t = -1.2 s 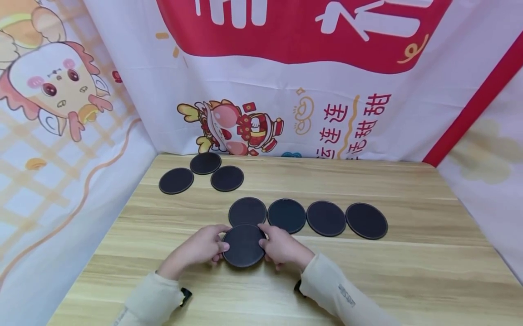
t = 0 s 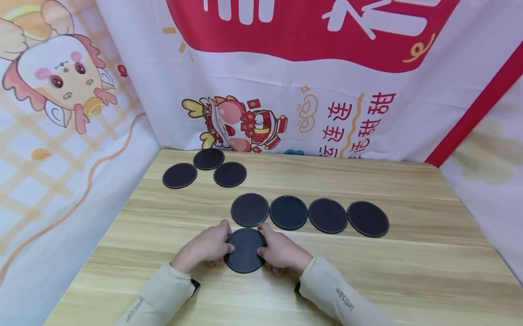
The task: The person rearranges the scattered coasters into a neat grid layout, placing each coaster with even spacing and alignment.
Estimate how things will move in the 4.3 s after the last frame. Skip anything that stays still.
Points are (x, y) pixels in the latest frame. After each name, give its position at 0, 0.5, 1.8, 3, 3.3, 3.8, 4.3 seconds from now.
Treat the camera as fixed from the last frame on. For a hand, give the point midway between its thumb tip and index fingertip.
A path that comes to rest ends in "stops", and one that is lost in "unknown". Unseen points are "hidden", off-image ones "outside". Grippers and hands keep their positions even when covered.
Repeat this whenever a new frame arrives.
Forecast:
round black coaster: (230, 174) (230, 174) (242, 175) (257, 160) (261, 163) (266, 173) (272, 185)
left hand: (230, 242) (230, 236) (229, 179) (240, 157) (245, 159) (249, 167) (255, 178)
right hand: (253, 239) (252, 236) (251, 173) (266, 154) (270, 157) (274, 166) (280, 179)

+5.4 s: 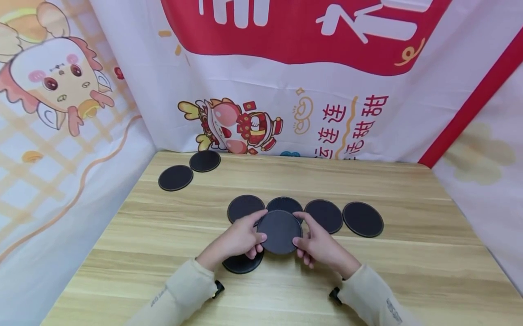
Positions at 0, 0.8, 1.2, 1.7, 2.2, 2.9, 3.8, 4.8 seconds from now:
round black coaster: (279, 232) (283, 254) stops
round black coaster: (176, 177) (176, 177) (176, 177) (176, 177) (176, 177) (176, 177) (176, 177) (196, 188)
left hand: (264, 222) (269, 243) (269, 242) (270, 242) (270, 242) (267, 236) (179, 186) unknown
right hand: (288, 226) (287, 248) (281, 255) (283, 256) (284, 255) (288, 247) (283, 224) (214, 185)

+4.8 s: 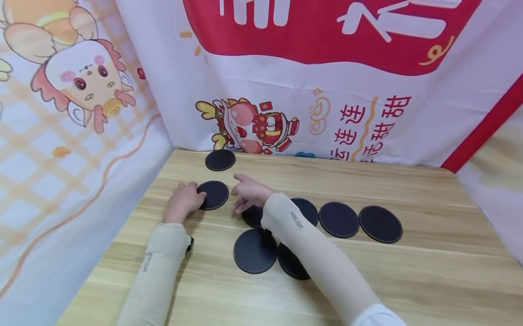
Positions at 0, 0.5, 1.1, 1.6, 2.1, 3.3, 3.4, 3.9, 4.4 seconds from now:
round black coaster: (212, 187) (222, 192) (227, 192) (225, 181) (242, 173) (294, 200) (297, 202) (318, 215) (340, 235)
right hand: (229, 184) (216, 183) (232, 178) (234, 171) (248, 161) (301, 189) (305, 192) (325, 205) (347, 225)

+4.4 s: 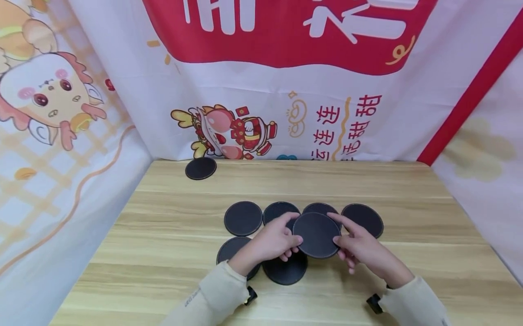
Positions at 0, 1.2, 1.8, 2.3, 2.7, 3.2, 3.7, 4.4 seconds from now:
round black coaster: (316, 235) (327, 258) (327, 261) stops
round black coaster: (200, 168) (200, 168) (200, 168) (200, 168) (200, 168) (200, 168) (201, 168) (209, 181)
left hand: (297, 226) (309, 248) (310, 248) (311, 251) (312, 252) (310, 249) (218, 171) (200, 179)
right hand: (325, 225) (334, 249) (334, 249) (337, 249) (337, 251) (335, 249) (330, 237) (258, 195)

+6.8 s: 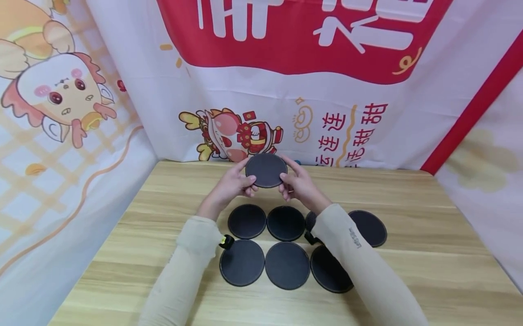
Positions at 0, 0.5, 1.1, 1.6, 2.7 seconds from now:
round black coaster: (266, 170) (287, 187) (324, 205) (356, 229) (390, 271)
left hand: (250, 166) (270, 179) (305, 196) (334, 218) (363, 266)
right hand: (277, 164) (297, 177) (334, 197) (363, 221) (391, 258)

